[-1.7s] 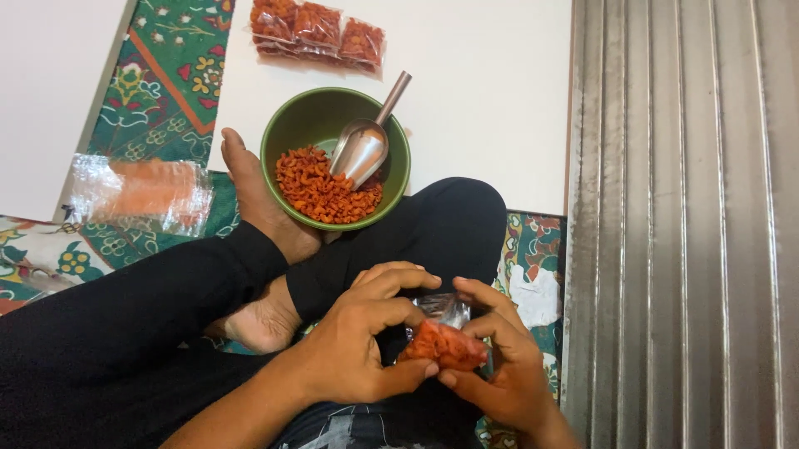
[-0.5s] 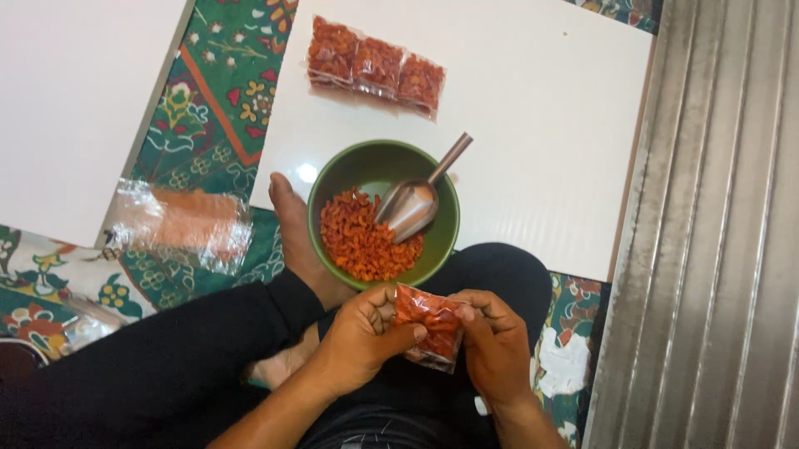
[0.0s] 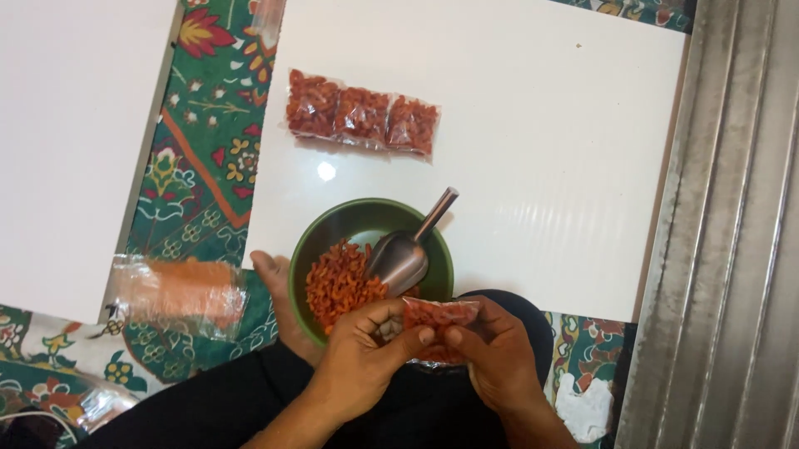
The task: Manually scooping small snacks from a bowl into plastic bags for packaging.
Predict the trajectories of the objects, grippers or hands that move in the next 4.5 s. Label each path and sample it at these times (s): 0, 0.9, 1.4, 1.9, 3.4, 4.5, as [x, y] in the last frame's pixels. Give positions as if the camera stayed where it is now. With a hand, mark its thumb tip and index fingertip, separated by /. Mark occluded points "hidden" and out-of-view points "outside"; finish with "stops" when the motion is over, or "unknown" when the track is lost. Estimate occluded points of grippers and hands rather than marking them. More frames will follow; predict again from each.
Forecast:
filled clear snack packet: [439, 329] [436, 293] [437, 296] [427, 285] [427, 123] [415, 120]
left hand: [426, 332]/[435, 326] [422, 310]/[431, 290] [428, 329]/[431, 292] [418, 309]/[419, 290] [285, 297]/[291, 289] [286, 287]/[294, 287]
right hand: [451, 334]/[450, 314] [440, 315]/[436, 294] [439, 294]/[432, 289] [434, 299]/[428, 285] [447, 141]/[447, 136] [421, 153]/[423, 133]

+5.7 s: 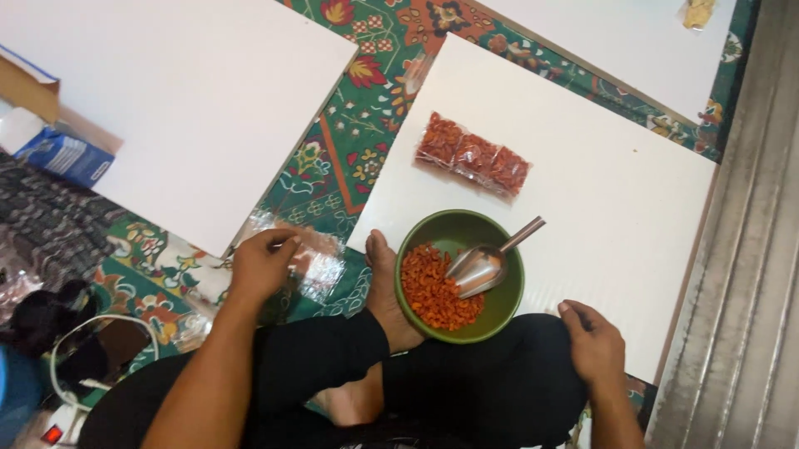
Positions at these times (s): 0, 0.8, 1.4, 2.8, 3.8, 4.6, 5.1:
small clear plastic bag: [303, 259] [305, 253] [333, 276] [368, 314] [370, 309] [364, 300] [366, 300]
metal scoop: [479, 267] [479, 267] [479, 267] [479, 267] [479, 267] [470, 272] [449, 276]
left hand: [294, 245]/[294, 238] [319, 269]/[311, 270] [335, 285]/[333, 287] [388, 348]/[391, 337] [382, 342]/[389, 333] stops
right hand: [565, 309]/[567, 309] [577, 308]/[574, 311] [545, 316]/[560, 303] [410, 333]/[406, 340] [417, 344]/[425, 352] [486, 265]/[487, 258] [474, 287]/[463, 269]

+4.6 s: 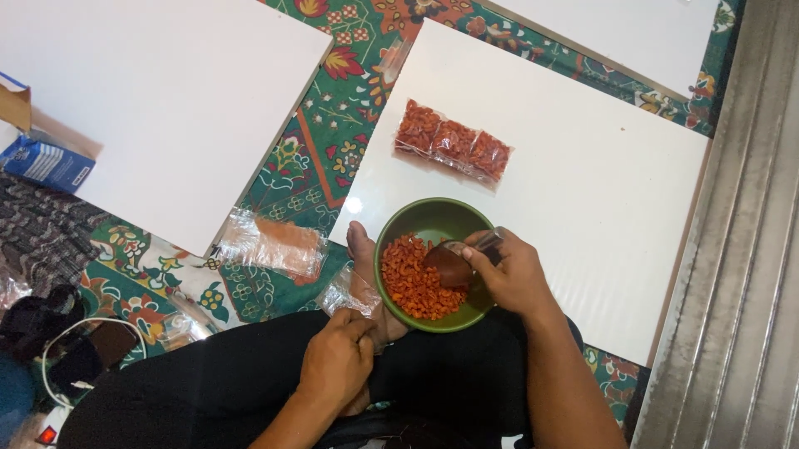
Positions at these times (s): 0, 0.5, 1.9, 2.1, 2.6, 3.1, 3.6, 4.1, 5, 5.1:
small clear plastic bag: [351, 294] [352, 294] [345, 315] [356, 312] [364, 311] [368, 306] [379, 299] [378, 289] [382, 295] [383, 295]
metal scoop: [454, 261] [430, 266] [476, 267] [476, 268] [497, 288] [479, 307] [470, 314] [447, 237] [471, 271] [469, 273]
left hand: [363, 340]/[372, 329] [367, 337]/[377, 326] [390, 328]/[398, 305] [397, 319]/[400, 304] [416, 323]/[421, 298] [417, 324]/[426, 294] [415, 322]/[421, 293] [389, 331]/[393, 297] [395, 332]/[400, 297] [395, 330]/[400, 297]
right hand: [468, 252]/[469, 245] [455, 274]/[444, 257] [520, 247]/[519, 240] [522, 245]/[519, 241] [560, 270]/[554, 264] [543, 292]/[544, 287] [529, 303]/[540, 296] [473, 231]/[477, 218] [513, 250]/[514, 242] [508, 249]/[506, 243]

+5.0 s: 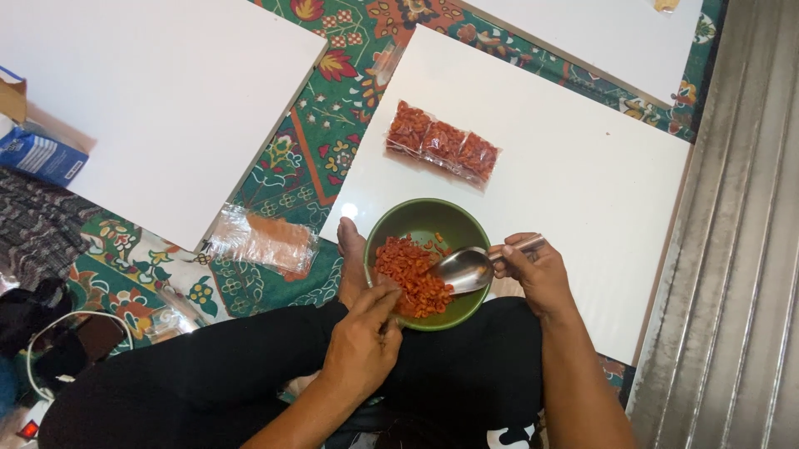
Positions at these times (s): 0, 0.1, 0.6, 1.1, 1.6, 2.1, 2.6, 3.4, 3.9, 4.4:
small clear plastic bag: [380, 291] [380, 291] [381, 289] [384, 291] [390, 288] [387, 288] [386, 290] [387, 295] [358, 288] [353, 272]
metal scoop: [466, 269] [464, 271] [480, 275] [454, 302] [463, 250] [461, 273] [468, 265] [453, 304] [463, 254] [432, 238]
left hand: [391, 327]/[397, 293] [391, 325]/[397, 293] [395, 320]/[400, 287] [398, 318]/[401, 287] [398, 319]/[401, 287] [395, 319]/[400, 288] [394, 321]/[399, 289] [396, 319]/[399, 287] [354, 316]/[359, 277] [351, 311]/[357, 273]
right hand: [507, 250]/[508, 242] [502, 249]/[500, 243] [537, 250]/[534, 247] [515, 295]/[526, 285] [490, 254]/[498, 238] [487, 269]/[490, 257] [517, 243]/[516, 240] [516, 293]/[526, 285] [499, 250]/[504, 237] [444, 245]/[438, 229]

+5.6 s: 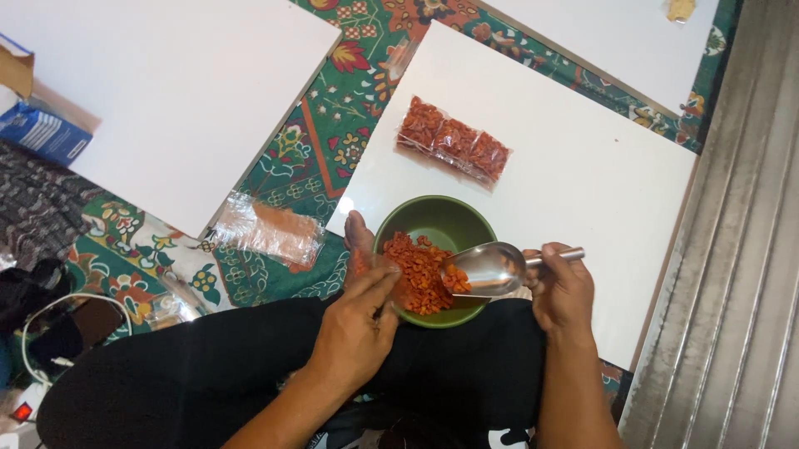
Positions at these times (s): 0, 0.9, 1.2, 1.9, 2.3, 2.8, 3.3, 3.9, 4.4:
metal scoop: [489, 269] [474, 267] [445, 243] [472, 267] [464, 268] [478, 280] [459, 288] [421, 247] [458, 270]
right hand: [551, 250]/[548, 245] [548, 267]/[559, 260] [468, 253]/[463, 238] [514, 256]/[516, 249] [511, 243]/[509, 239] [544, 257]/[544, 251] [527, 281]/[538, 273] [446, 248]/[443, 237] [505, 246]/[505, 240]

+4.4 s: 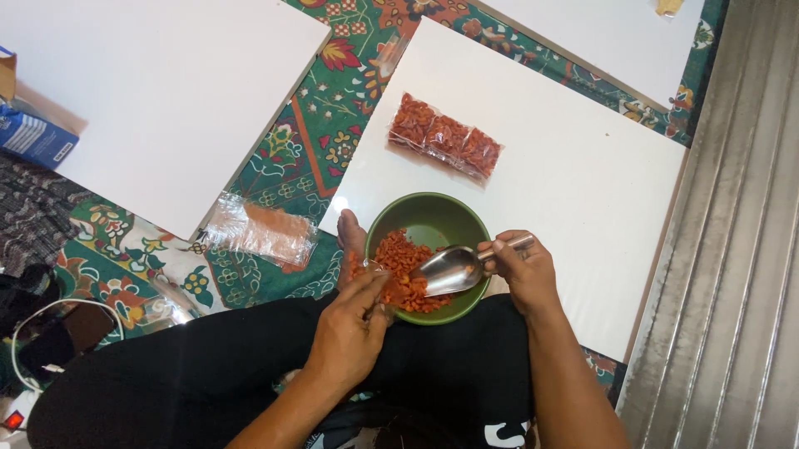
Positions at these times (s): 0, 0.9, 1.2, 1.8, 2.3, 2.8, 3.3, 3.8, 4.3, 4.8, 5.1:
metal scoop: [452, 269] [454, 275] [446, 243] [468, 270] [471, 268] [458, 286] [469, 253] [463, 257] [465, 267] [460, 281] [467, 257]
left hand: [384, 313]/[385, 277] [385, 312]/[388, 277] [385, 313]/[388, 281] [376, 314]/[385, 277] [382, 312]/[388, 279] [387, 311]/[391, 278] [362, 303]/[379, 261] [351, 298]/[366, 257] [372, 307]/[384, 268] stops
right hand: [499, 245]/[499, 238] [519, 267]/[530, 257] [466, 254]/[462, 241] [515, 248]/[515, 243] [525, 240]/[520, 239] [529, 264]/[533, 257] [523, 243]/[529, 237] [504, 239]/[507, 233] [518, 237]/[513, 235] [544, 258]/[549, 250] [549, 243]/[558, 234]

